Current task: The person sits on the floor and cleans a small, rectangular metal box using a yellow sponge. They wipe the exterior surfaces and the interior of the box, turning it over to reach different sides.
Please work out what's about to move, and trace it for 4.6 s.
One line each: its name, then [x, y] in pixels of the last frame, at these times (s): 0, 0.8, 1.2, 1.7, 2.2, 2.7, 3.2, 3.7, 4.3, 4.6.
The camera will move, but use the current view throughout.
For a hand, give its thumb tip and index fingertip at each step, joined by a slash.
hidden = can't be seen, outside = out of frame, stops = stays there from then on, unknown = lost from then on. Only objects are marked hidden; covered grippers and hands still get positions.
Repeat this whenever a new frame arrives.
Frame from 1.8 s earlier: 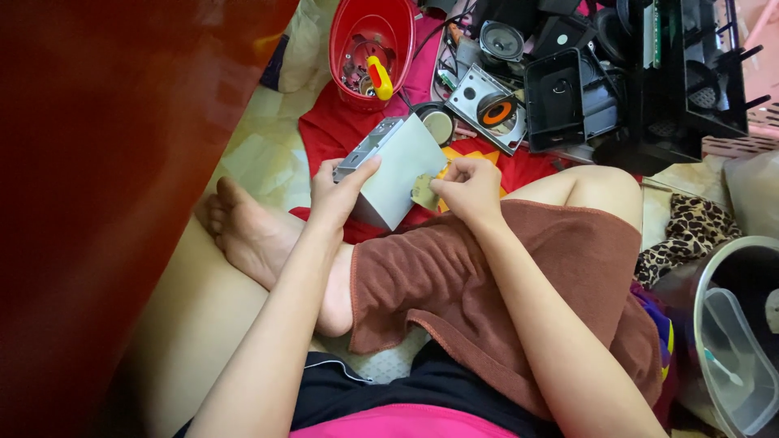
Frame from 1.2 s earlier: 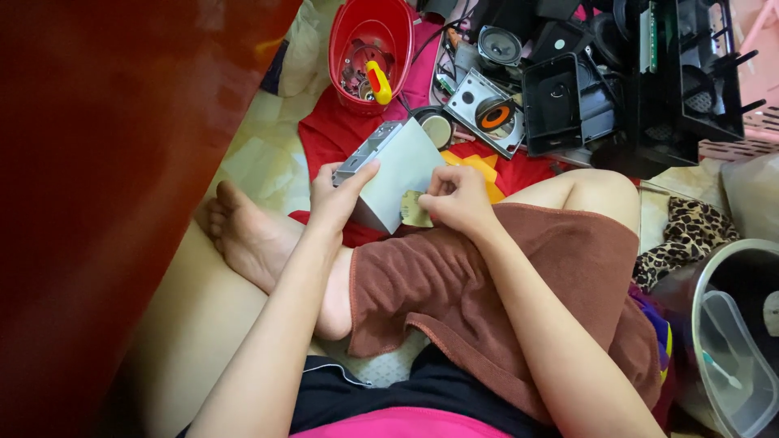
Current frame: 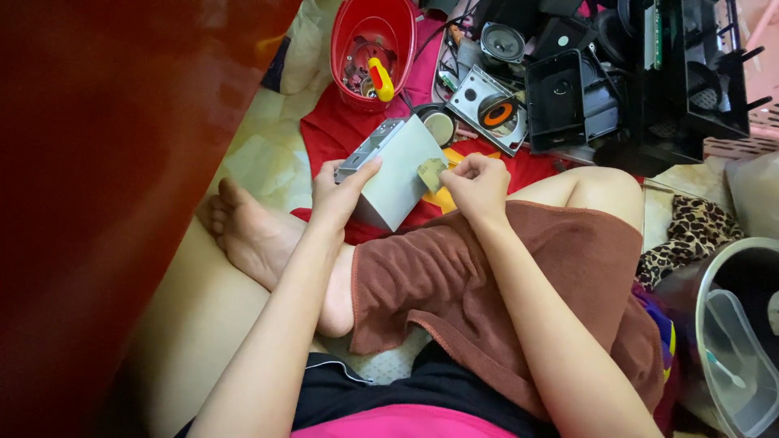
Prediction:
small worn yellow sponge: [432, 174] [443, 129] [442, 133] [435, 136] [431, 139] [435, 136] [431, 140] [430, 143] [431, 149] [430, 152]
left hand: [383, 158]/[352, 162] [362, 147]/[356, 163] stops
right hand: [450, 180]/[450, 177] [459, 130]/[464, 113] [448, 138]/[453, 124] [433, 140]/[443, 128] [430, 140]/[442, 130] [436, 139]/[447, 128] [431, 142]/[443, 130] [427, 145]/[442, 133] [431, 152]/[442, 140] [433, 152]/[442, 141]

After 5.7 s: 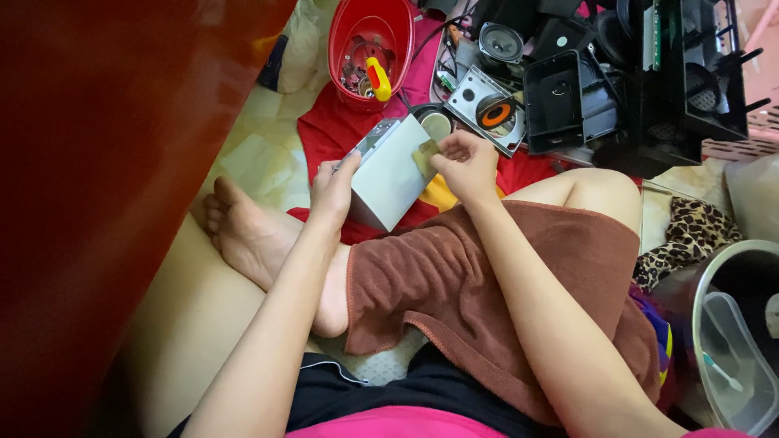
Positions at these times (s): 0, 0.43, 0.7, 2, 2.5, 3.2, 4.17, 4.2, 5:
small worn yellow sponge: [426, 157] [430, 154] [431, 159] [421, 156] [425, 156] [416, 161] [412, 166] [411, 166] [419, 155]
right hand: [436, 161]/[436, 149] [438, 160]/[439, 148] [440, 164]/[442, 153] [432, 159]/[431, 148] [436, 161]/[434, 149] [426, 167]/[425, 154] [424, 167]/[423, 153] [423, 168]/[421, 154] [430, 160]/[429, 145]

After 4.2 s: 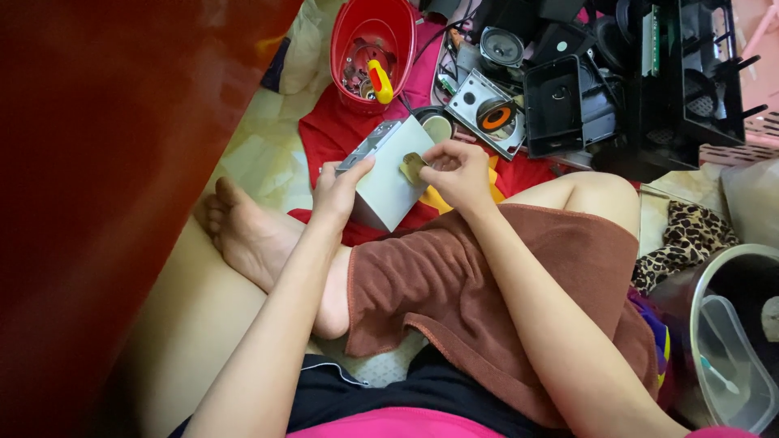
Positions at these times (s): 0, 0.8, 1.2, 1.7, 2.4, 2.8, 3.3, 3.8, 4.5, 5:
small worn yellow sponge: [413, 168] [420, 157] [423, 162] [419, 169] [428, 156] [427, 155] [422, 155] [422, 156] [416, 163] [420, 167]
right hand: [424, 170]/[422, 156] [431, 162]/[430, 147] [433, 166]/[433, 153] [427, 170]/[429, 156] [439, 163]/[439, 149] [438, 163]/[438, 148] [434, 163]/[433, 148] [434, 160]/[431, 146] [429, 166]/[426, 151] [436, 169]/[433, 157]

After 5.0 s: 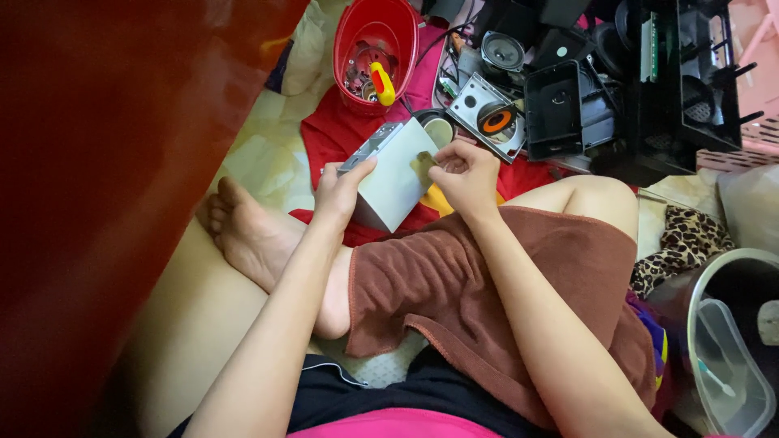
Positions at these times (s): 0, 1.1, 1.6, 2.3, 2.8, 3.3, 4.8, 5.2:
small worn yellow sponge: [422, 167] [418, 171] [418, 174] [417, 175] [415, 178] [420, 171] [419, 164] [432, 153]
right hand: [437, 169]/[435, 157] [429, 174]/[429, 160] [429, 176]/[428, 163] [427, 176]/[428, 164] [425, 178]/[426, 166] [431, 172]/[431, 159] [431, 168]/[429, 153] [442, 159]/[447, 142]

